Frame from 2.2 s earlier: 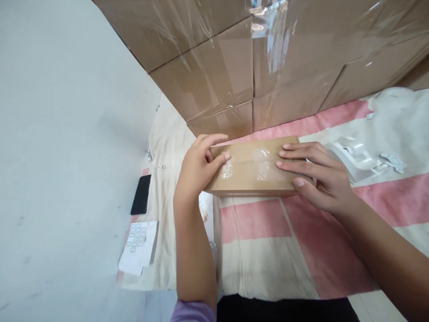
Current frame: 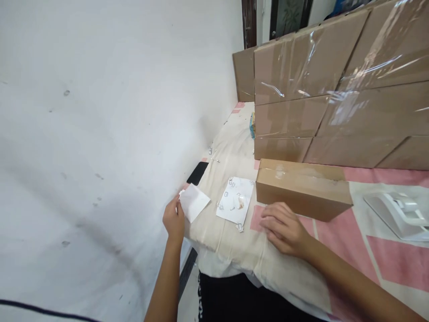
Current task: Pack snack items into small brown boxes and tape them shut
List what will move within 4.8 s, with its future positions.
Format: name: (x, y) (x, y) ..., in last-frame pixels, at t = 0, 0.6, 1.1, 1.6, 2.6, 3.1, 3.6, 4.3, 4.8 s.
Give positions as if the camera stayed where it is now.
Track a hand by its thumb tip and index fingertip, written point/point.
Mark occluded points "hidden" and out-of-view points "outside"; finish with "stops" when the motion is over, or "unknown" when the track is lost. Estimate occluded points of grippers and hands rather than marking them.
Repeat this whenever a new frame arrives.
small brown cardboard box: (302, 188) (302, 188) (302, 188) (302, 188) (302, 188) (302, 188) (302, 188) (298, 175) (300, 171)
white sheet of label stickers: (194, 202) (225, 197) (227, 206) (229, 205) (225, 207) (192, 196) (195, 198) stops
small label sticker: hidden hidden hidden hidden (200, 196) (173, 198) (240, 205) (360, 198) (319, 200)
left hand: (178, 202)/(179, 196) (210, 211)/(218, 203) (217, 209)/(213, 201) (221, 205)/(222, 203) (214, 204)/(198, 196) (184, 202)/(171, 198) (237, 208)/(235, 203) (272, 161)/(265, 154) (273, 156)/(268, 150)
right hand: (267, 226)/(260, 225) (239, 204)/(240, 208) (237, 215)/(240, 215) (235, 213)/(233, 209) (235, 212)/(234, 215) (246, 200)/(245, 195) (243, 205)/(241, 205) (366, 199)/(363, 202) (325, 201)/(323, 204)

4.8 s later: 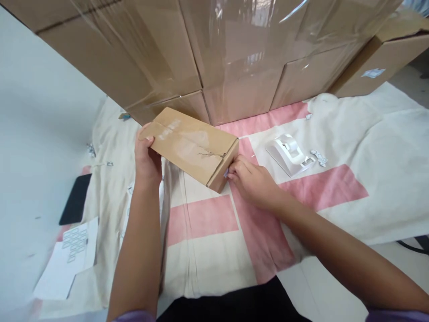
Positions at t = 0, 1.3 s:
small brown cardboard box: (193, 148) (187, 159)
right hand: (231, 173)/(231, 177) (194, 209)/(241, 152)

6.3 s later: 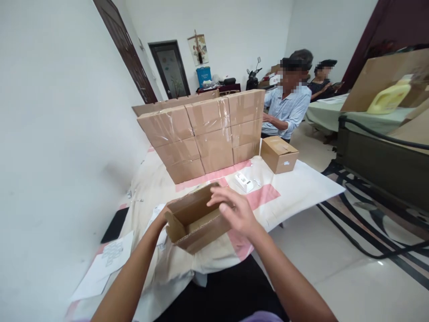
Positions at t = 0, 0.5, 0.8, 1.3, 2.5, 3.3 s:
small brown cardboard box: (198, 219) (203, 220) (203, 219) (199, 221) (203, 219) (197, 204)
colorful snack bag: hidden (189, 195) (211, 218) (200, 220) hidden hidden
left hand: (185, 194)/(183, 195) (172, 208)/(177, 200) (194, 228)/(202, 217) (165, 239)/(173, 219) (188, 236)/(183, 217) (186, 206)/(181, 198)
right hand: (220, 206)/(210, 195) (240, 193)/(233, 194) (245, 202)/(242, 198) (227, 215)/(222, 194) (222, 205)/(215, 204) (245, 176)/(247, 181)

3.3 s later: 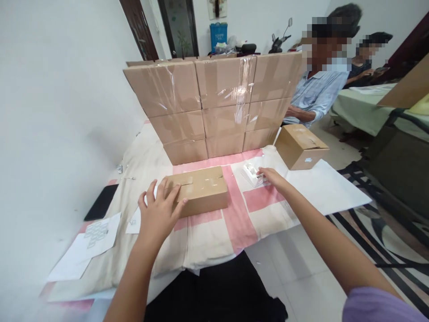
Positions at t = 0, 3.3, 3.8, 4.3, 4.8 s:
strip of clear tape: hidden hidden (256, 179) (205, 189) (190, 191)
right hand: (257, 169)/(257, 175) (256, 182)/(268, 186) (256, 185)/(263, 190) unknown

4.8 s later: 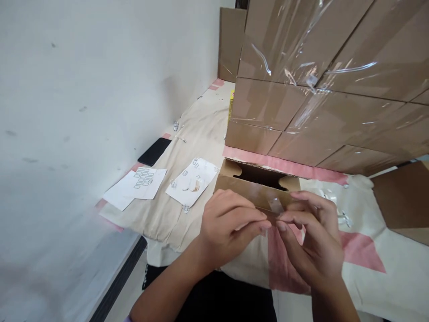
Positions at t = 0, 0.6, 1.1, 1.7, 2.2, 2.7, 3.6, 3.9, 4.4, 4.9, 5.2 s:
small brown cardboard box: (256, 186) (256, 186) (252, 184) (254, 182) (258, 180) (264, 177) stops
strip of clear tape: (276, 207) (264, 182) (255, 166) (246, 172) (259, 169) (270, 174) (268, 175) (267, 177) stops
left hand: (273, 223)/(268, 215) (294, 286)/(281, 282) (262, 158)/(257, 164) (247, 167)/(244, 170) (273, 163)/(264, 167) (272, 171)/(270, 170) (268, 175)/(272, 166) (272, 168)/(269, 167) (270, 169)/(268, 171) (268, 167)/(267, 169) (267, 166)/(266, 169)
right hand: (281, 221)/(279, 221) (288, 215)/(301, 195) (273, 187)/(270, 173) (274, 192)/(270, 179) (275, 191)/(272, 178) (274, 190)/(276, 176) (275, 191)/(274, 179) (282, 193)/(274, 180) (272, 198)/(261, 188) (267, 198)/(263, 188) (271, 199)/(269, 189)

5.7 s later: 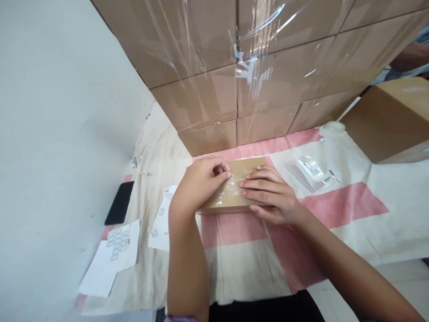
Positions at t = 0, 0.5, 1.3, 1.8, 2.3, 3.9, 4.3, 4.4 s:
small brown cardboard box: (233, 186) (235, 190) (238, 193) (239, 193) (224, 196) stops
white sheet of label stickers: (122, 244) (122, 244) (122, 244) (122, 244) (122, 244) hidden (137, 271) (171, 262)
left hand: (228, 174)/(229, 177) (233, 177)/(229, 176) (235, 174)/(229, 177) (236, 172)/(235, 176) (231, 172)/(230, 175) (15, 248)/(31, 214) (111, 263)/(124, 219) (141, 252)/(161, 218)
right hand: (248, 206)/(240, 198) (250, 208)/(244, 199) (251, 210)/(246, 198) (255, 205)/(248, 197) (230, 255)/(224, 257) unknown

